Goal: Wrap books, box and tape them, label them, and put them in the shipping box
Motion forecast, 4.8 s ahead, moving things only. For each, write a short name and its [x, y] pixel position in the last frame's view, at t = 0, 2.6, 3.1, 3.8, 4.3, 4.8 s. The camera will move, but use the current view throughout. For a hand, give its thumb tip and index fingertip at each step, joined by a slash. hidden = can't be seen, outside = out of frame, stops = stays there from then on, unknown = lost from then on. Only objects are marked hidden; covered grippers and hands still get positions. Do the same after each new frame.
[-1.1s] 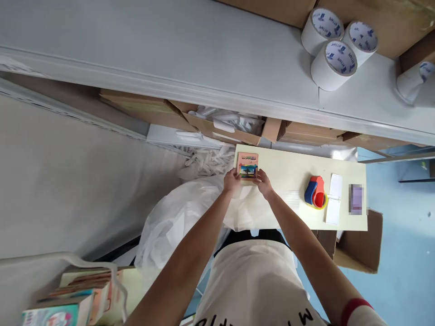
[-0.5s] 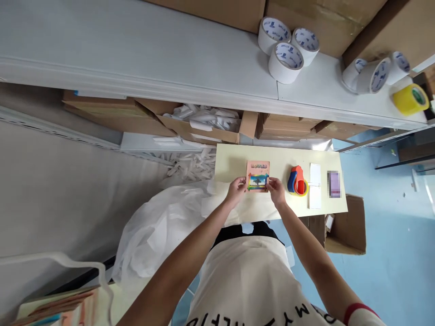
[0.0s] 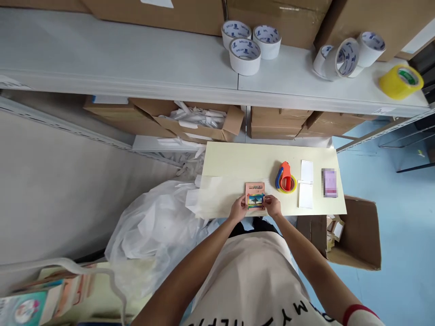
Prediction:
small pink book: [255, 196] [253, 190] [265, 193] [247, 187] [236, 178] [219, 159]
translucent white wrapping sheet: [223, 197] [239, 189] [252, 191] [246, 186] [234, 178] [217, 159]
left hand: [246, 204]/[247, 195] [250, 195]/[247, 190] [260, 200]/[262, 199] [239, 195]/[238, 196] [233, 196]/[232, 187] [219, 180]/[216, 167]
right hand: [263, 203]/[263, 199] [255, 195]/[257, 190] [265, 203]/[266, 198] [249, 203]/[254, 195] [243, 196]/[245, 187] [222, 180]/[223, 168]

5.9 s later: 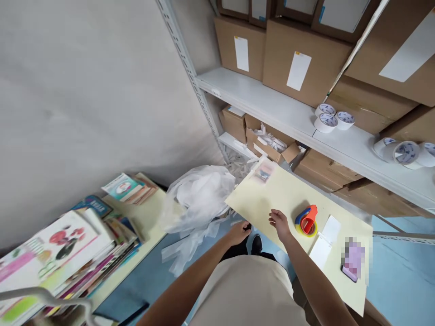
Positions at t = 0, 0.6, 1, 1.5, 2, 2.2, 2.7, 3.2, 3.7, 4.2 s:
small cardboard box with white labels: hidden outside outside outside outside outside outside outside [114, 271] [235, 226]
right hand: [269, 215]/[270, 212] [233, 239]/[234, 235] [138, 307]/[150, 293] outside unknown

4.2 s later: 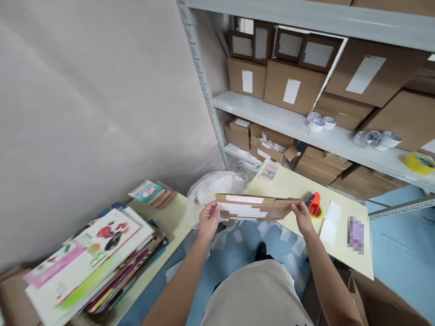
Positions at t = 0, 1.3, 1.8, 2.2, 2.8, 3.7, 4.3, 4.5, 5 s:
small cardboard box with white labels: [257, 207] [284, 188] [284, 188] [284, 186] [285, 189] [280, 195] [280, 194] [280, 193] [276, 190]
orange and blue tape dispenser: [313, 206] [313, 206] [313, 206] [313, 206] [313, 206] [312, 205] [299, 182] [295, 185] [294, 187]
left hand: [221, 204]/[219, 204] [268, 192]/[268, 178] [269, 192]/[273, 178] [270, 181]/[265, 170] [276, 187]/[278, 178] [276, 194]/[278, 186] [278, 194]/[279, 185] [279, 184]/[279, 181] [286, 177]/[285, 181]
right hand: [291, 204]/[290, 202] [304, 195]/[306, 191] [295, 199]/[295, 195] [300, 193]/[310, 182] [297, 195]/[300, 187] [304, 201]/[313, 201] [308, 175]/[306, 181] [300, 174]/[300, 183] [299, 176]/[299, 185]

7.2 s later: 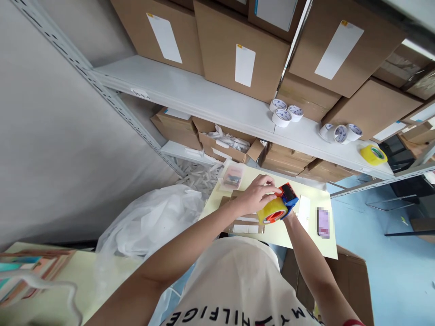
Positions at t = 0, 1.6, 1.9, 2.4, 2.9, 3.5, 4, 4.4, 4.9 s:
small cardboard box with white labels: [243, 217] [243, 217] [243, 217] [243, 217] [243, 217] [247, 211] [250, 211] [252, 211] [248, 208]
orange and blue tape dispenser: [279, 205] [277, 215] [285, 197] [274, 198] [270, 198] [267, 203] [265, 204] [276, 205] [285, 207]
left hand: [275, 195]/[281, 194] [272, 196]/[273, 201] [254, 190]/[255, 194] [244, 188]/[238, 184] [244, 191]/[235, 187] [226, 203]/[218, 199] unknown
right hand: [279, 192]/[273, 197] [281, 197]/[280, 208] [288, 187]/[295, 198] [278, 189]/[281, 199] [274, 190]/[280, 200] [266, 196]/[275, 203] [265, 197]/[274, 203] [276, 203]/[283, 205] [286, 205]/[290, 208]

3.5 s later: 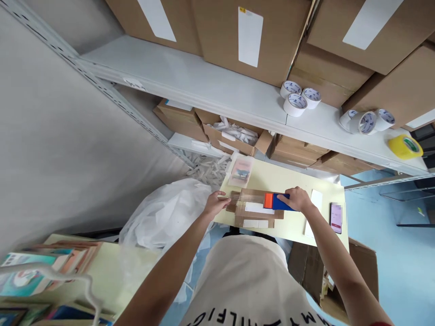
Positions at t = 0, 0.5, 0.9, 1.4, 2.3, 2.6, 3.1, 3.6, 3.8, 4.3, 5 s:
small cardboard box with white labels: [257, 208] [260, 208] [263, 207] [260, 203] [267, 203] [260, 205] [260, 209] [267, 210] [266, 209] [265, 208] [270, 202]
orange and blue tape dispenser: [278, 201] [276, 202] [290, 203] [302, 203] [303, 203] [303, 208] [306, 215] stops
right hand: [277, 195]/[286, 201] [276, 196]/[286, 201] [287, 202]/[295, 203] [298, 202]/[301, 204] [298, 211]/[298, 205] [294, 215]/[295, 203] [276, 216]/[282, 200] [289, 212]/[289, 204] [288, 213]/[290, 204] [293, 224]/[284, 212] [288, 219]/[288, 209]

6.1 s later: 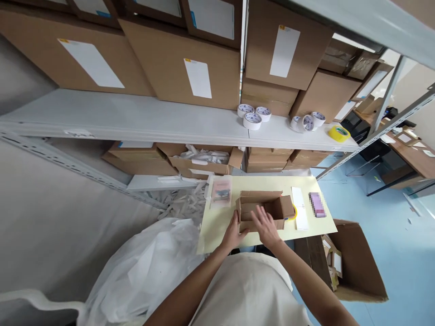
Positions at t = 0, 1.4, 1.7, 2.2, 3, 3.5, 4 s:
small pink book: [222, 190] [218, 192] [263, 195] [273, 206] [277, 201] [277, 201] hidden
translucent white wrapping sheet: [220, 189] [219, 190] [264, 193] [274, 206] [277, 201] [277, 201] hidden
left hand: [246, 229]/[238, 210] [208, 199]/[206, 193] [244, 198]/[247, 190] [256, 207]/[260, 203] [257, 248]/[252, 223] [242, 216]/[239, 212] [244, 216]/[237, 206]
right hand: [263, 228]/[252, 212] [251, 234]/[245, 214] [277, 219]/[286, 201] [278, 216]/[283, 201] [288, 227]/[276, 213] [278, 207]/[277, 189] [276, 205]/[273, 204]

